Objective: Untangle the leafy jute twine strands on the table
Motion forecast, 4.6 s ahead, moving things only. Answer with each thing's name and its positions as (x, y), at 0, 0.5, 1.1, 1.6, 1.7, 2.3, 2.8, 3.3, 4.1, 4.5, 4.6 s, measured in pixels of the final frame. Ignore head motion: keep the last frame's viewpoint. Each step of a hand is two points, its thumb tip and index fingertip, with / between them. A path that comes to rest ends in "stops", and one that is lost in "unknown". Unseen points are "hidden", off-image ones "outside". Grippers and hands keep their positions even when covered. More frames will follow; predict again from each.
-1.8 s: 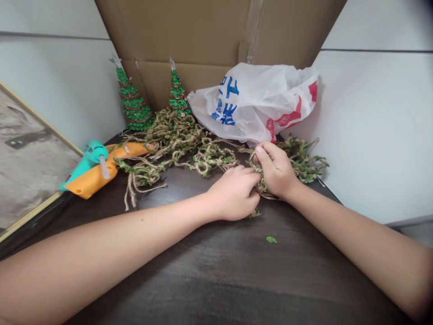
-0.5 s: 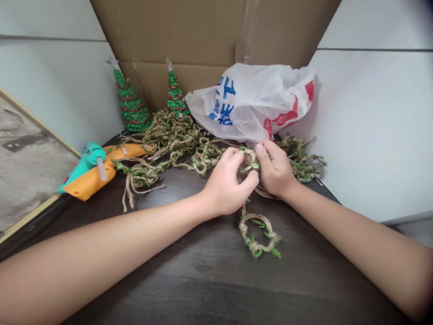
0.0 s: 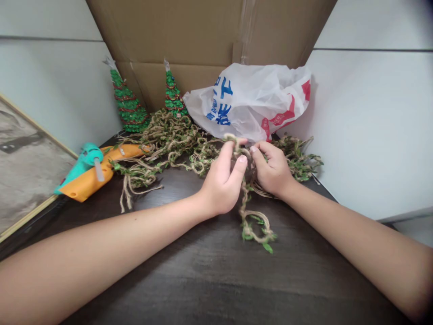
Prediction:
leafy jute twine strand: (247, 194) (258, 185) (266, 154) (332, 95) hidden hidden hidden hidden hidden hidden hidden
leafy jute twine strand: (208, 155) (208, 155) (208, 155) (208, 155) (208, 155) (206, 133) (241, 179) (253, 169) (252, 170) (248, 169) (247, 167)
left hand: (246, 157)/(250, 148) (266, 189)/(265, 183) (284, 269)/(271, 252) (284, 260)/(269, 249) (290, 253)/(264, 243) (280, 241)/(261, 237) (282, 249)/(262, 242) (247, 162)/(251, 164) (246, 170)/(246, 165) (239, 169)/(242, 159) (244, 168)/(244, 161)
right hand: (250, 147)/(254, 161) (248, 146)/(250, 154) (272, 111)/(271, 126) (386, 29)/(367, 30) (325, 75)/(316, 84) (206, 104)/(212, 111) (265, 158)/(260, 166) (250, 174)/(244, 169) (252, 174)/(249, 168) (252, 174)/(251, 161) (248, 171)/(246, 164)

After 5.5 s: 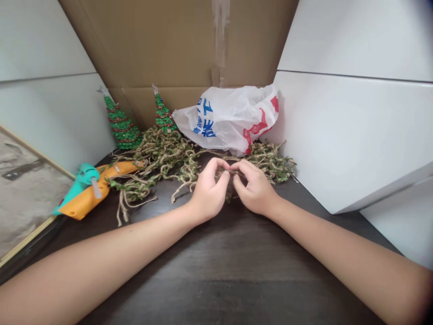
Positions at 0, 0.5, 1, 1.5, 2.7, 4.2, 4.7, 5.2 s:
leafy jute twine strand: (230, 176) (234, 179) (238, 183) (235, 179) (232, 176) stops
left hand: (228, 173)/(230, 171) (229, 177)/(234, 175) (232, 184)/(234, 180) (234, 193)/(243, 164) (227, 179)/(229, 168) (226, 182)/(228, 187) stops
right hand: (236, 177)/(228, 175) (242, 177)/(235, 183) (241, 180)/(243, 187) (232, 192)/(223, 187) (237, 175)/(232, 180) (237, 176)/(235, 184) stops

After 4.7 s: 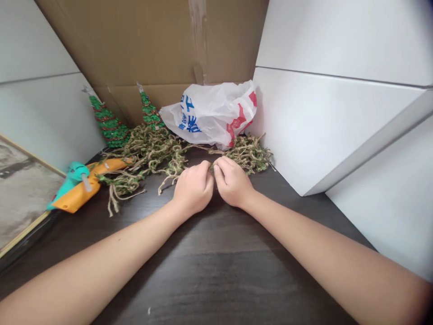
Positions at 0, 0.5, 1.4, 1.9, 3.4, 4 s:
left hand: (208, 174)/(209, 179) (208, 174)/(209, 179) (207, 175)/(210, 180) (207, 175)/(209, 180) (210, 174)/(210, 180) (214, 170)/(220, 165)

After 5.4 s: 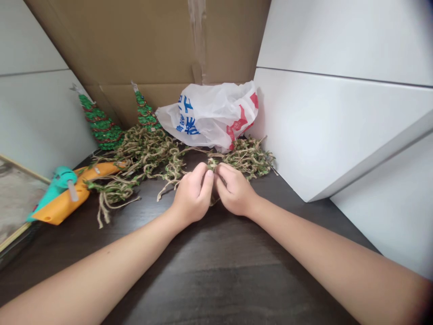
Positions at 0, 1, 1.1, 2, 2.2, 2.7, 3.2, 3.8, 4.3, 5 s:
leafy jute twine strand: (212, 167) (215, 172) (217, 175) (219, 167) (222, 168) (221, 167) (212, 167) (214, 169) stops
left hand: (211, 170)/(206, 185) (214, 174)/(212, 188) (215, 174)/(213, 188) (216, 172)/(211, 186) (215, 172)/(211, 185) (212, 170)/(208, 184) (204, 164)/(204, 176) (210, 167)/(209, 177) (210, 167)/(210, 175) (216, 173)/(212, 183)
right hand: (213, 175)/(219, 183) (212, 183)/(218, 189) (213, 183)/(219, 189) (215, 174)/(211, 159) (217, 170)/(219, 156) (221, 169)/(221, 160) (224, 168)/(232, 146) (219, 167)/(212, 162) (215, 172)/(206, 174) (217, 169)/(223, 178)

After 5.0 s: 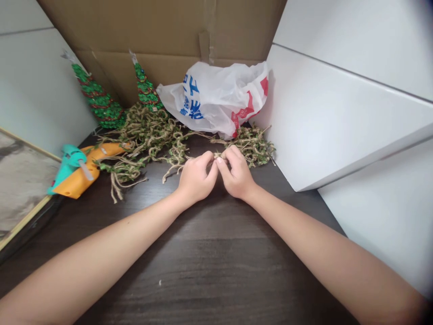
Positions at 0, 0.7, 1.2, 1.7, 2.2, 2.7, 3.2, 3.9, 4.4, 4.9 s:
left hand: (218, 162)/(213, 170) (217, 159)/(215, 167) (217, 159)/(215, 169) (216, 158)/(214, 168) (218, 161)/(218, 167) (223, 167)/(221, 170) (218, 159)/(219, 149) (218, 162)/(217, 160) (218, 159)/(217, 162) (215, 161)/(215, 166)
right hand: (220, 158)/(224, 167) (223, 158)/(219, 146) (221, 157)/(216, 158) (218, 158)/(213, 158) (221, 156)/(218, 159) (227, 152)/(222, 155) (222, 161)/(214, 164) (222, 161)/(219, 167) (216, 162)/(215, 167) (220, 163)/(213, 162)

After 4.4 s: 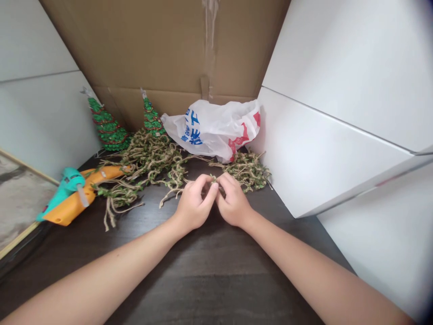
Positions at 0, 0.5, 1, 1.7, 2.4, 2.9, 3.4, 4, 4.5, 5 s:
leafy jute twine strand: (213, 181) (214, 182) (215, 184) (223, 186) (221, 179) (217, 180) (213, 178) (213, 178) (213, 180) (218, 179)
left hand: (217, 185)/(216, 187) (214, 186)/(214, 191) (214, 189)/(213, 196) (217, 186)/(214, 196) (215, 183)/(214, 192) (215, 184)/(220, 186) (213, 182)/(216, 178) (214, 184)/(213, 180) stops
right hand: (215, 187)/(214, 192) (219, 187)/(212, 186) (217, 188)/(216, 194) (217, 183)/(227, 194) (223, 180)/(217, 181) (214, 186)/(211, 191) (216, 185)/(210, 186) (217, 186)/(213, 189) (218, 184)/(212, 187) (223, 180)/(217, 184)

